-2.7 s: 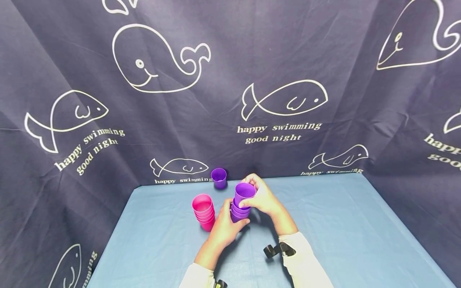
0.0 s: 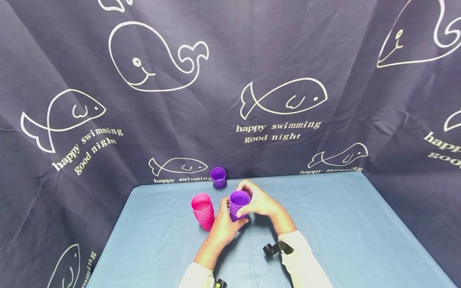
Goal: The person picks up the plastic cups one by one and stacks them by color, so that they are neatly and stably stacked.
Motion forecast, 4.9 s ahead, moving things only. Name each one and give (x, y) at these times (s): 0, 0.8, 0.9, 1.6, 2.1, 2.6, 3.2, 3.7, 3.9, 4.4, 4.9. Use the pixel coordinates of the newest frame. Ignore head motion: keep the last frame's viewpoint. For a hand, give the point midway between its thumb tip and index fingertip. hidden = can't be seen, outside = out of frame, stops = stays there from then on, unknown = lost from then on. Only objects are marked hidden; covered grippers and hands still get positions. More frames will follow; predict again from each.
purple plastic cup: (218, 177) (218, 177) (218, 177) (218, 177) (218, 177) (218, 177) (217, 177) (220, 182) (226, 182) (240, 182) (247, 180)
right hand: (242, 204) (245, 186) (246, 183) (244, 181) (234, 178) (227, 177) (222, 176) (224, 183) (227, 181) (242, 182) (249, 181)

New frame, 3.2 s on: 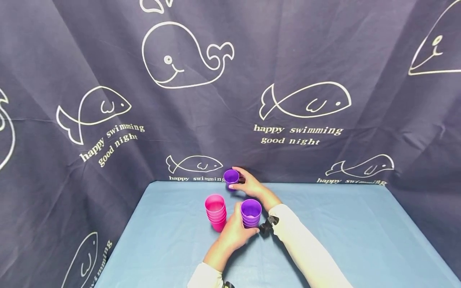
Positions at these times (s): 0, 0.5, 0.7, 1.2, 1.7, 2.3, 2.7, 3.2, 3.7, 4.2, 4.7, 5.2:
purple plastic cup: (231, 178) (235, 183) (241, 183) (255, 184) (263, 182) (265, 182) (260, 189) (258, 193) (257, 195) (252, 199) (251, 203) (251, 204)
right hand: (236, 178) (238, 185) (241, 184) (256, 185) (264, 184) (265, 183) (261, 190) (258, 193) (256, 196) (253, 202) (251, 206) (250, 207)

